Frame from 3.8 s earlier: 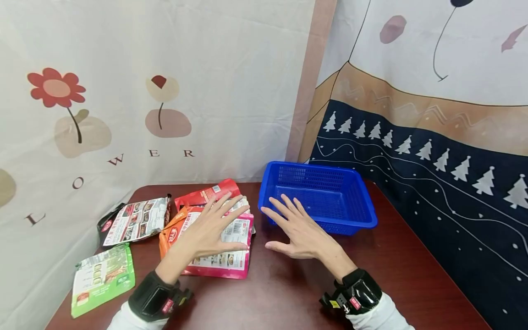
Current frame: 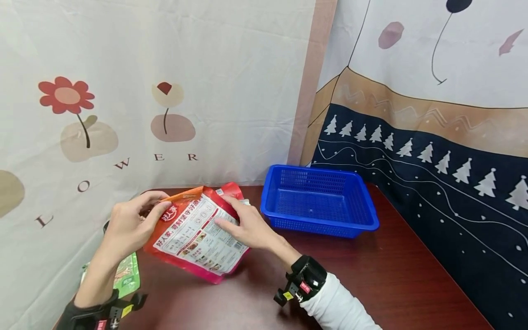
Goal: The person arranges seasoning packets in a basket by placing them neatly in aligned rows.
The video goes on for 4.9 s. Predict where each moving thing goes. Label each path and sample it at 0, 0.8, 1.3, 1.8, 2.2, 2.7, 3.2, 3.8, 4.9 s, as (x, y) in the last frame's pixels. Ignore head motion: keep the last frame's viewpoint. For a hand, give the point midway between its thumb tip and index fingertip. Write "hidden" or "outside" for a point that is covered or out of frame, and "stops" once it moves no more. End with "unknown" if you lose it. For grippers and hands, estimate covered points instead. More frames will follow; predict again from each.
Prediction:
red-orange seasoning packet: (198, 235) (207, 236) (227, 217) (263, 191) (272, 187) (275, 185) (275, 185) (269, 179) (276, 181)
left hand: (169, 204) (189, 199) (186, 179) (216, 181) (253, 198) (269, 214) (269, 213) (265, 207) (252, 202)
right hand: (216, 211) (225, 219) (253, 201) (291, 180) (303, 175) (305, 173) (306, 173) (315, 169) (280, 190)

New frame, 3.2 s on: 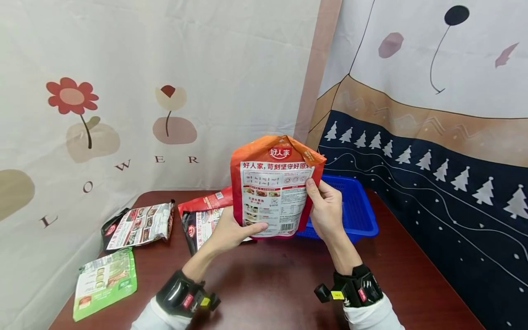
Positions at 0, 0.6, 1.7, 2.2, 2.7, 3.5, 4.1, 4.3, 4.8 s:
red-orange seasoning packet: (276, 188) (270, 182) (276, 183) (278, 183) (277, 182) (281, 180) (289, 188) (287, 191) (287, 195)
left hand: (269, 215) (264, 209) (252, 204) (263, 209) (265, 211) (277, 218) (245, 188) (257, 201) (266, 218)
right hand: (306, 176) (314, 172) (280, 192) (287, 192) (293, 191) (303, 182) (313, 176) (313, 178) (310, 182)

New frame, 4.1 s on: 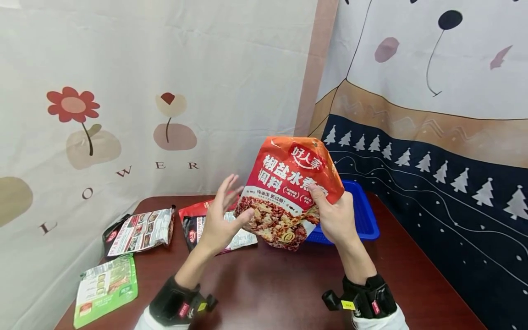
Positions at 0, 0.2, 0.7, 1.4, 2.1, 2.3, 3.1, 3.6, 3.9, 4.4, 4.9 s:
red-orange seasoning packet: (288, 192) (287, 194) (287, 198) (282, 199) (304, 188) (328, 174) (376, 158) (375, 159) (375, 158) (376, 158) (359, 164)
blue plastic basket: (356, 214) (356, 214) (356, 214) (356, 214) (356, 214) (356, 214) (356, 214) (356, 214) (320, 207) (328, 209) (314, 208)
left hand: (245, 192) (257, 205) (266, 222) (256, 220) (256, 203) (258, 201) (296, 222) (298, 229) (296, 228) (296, 231) (293, 232)
right hand: (312, 179) (312, 181) (309, 185) (305, 196) (332, 183) (354, 175) (400, 164) (400, 165) (400, 164) (400, 164) (383, 168)

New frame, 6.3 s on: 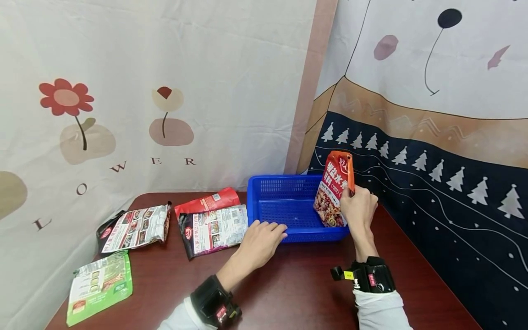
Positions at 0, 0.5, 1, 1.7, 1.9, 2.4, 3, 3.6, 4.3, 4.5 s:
left hand: (288, 233) (288, 233) (288, 233) (288, 233) (288, 232) (288, 233) (288, 228) (238, 211) (186, 199) (184, 202)
right hand: (350, 189) (347, 189) (347, 188) (350, 177) (352, 174) (353, 171) (350, 166) (317, 172) (241, 211) (220, 224)

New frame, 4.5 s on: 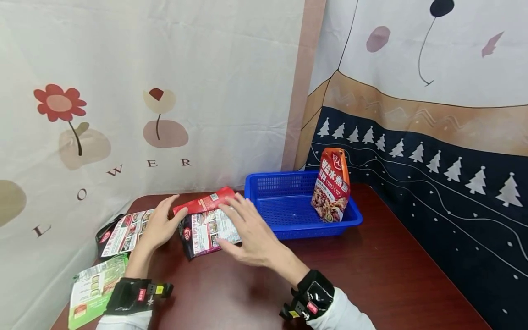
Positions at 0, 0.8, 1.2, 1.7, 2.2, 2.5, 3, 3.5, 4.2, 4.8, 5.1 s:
black and cream seasoning packet with soup picture: (214, 230) (214, 230) (213, 227) (212, 228) (212, 227) (211, 225) (206, 224) (205, 228) (220, 208) (246, 198) (245, 198)
left hand: (182, 203) (184, 214) (184, 216) (184, 223) (182, 217) (182, 214) (178, 207) (177, 190) (198, 194) (236, 214) (241, 220)
right hand: (218, 224) (204, 247) (209, 247) (210, 249) (212, 242) (213, 237) (209, 237) (215, 227) (239, 197) (267, 185) (267, 185)

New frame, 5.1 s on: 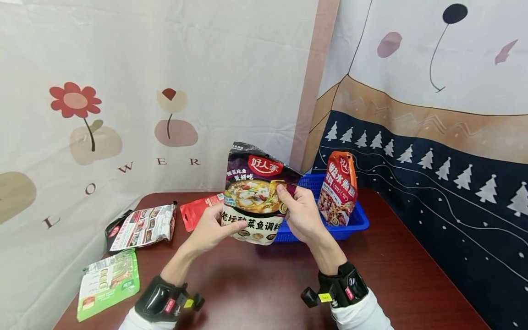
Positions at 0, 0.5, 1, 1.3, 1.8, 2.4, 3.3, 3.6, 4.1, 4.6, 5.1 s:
black and cream seasoning packet with soup picture: (257, 196) (259, 201) (262, 204) (263, 204) (268, 204) (307, 181) (319, 170) (319, 174) (321, 184) (320, 191) (319, 191)
left hand: (247, 219) (247, 222) (250, 225) (252, 226) (257, 223) (262, 214) (277, 234) (278, 236) stops
right hand: (274, 186) (278, 189) (282, 197) (281, 195) (286, 194) (328, 170) (337, 169) (338, 176) (338, 186) (334, 192) (333, 194)

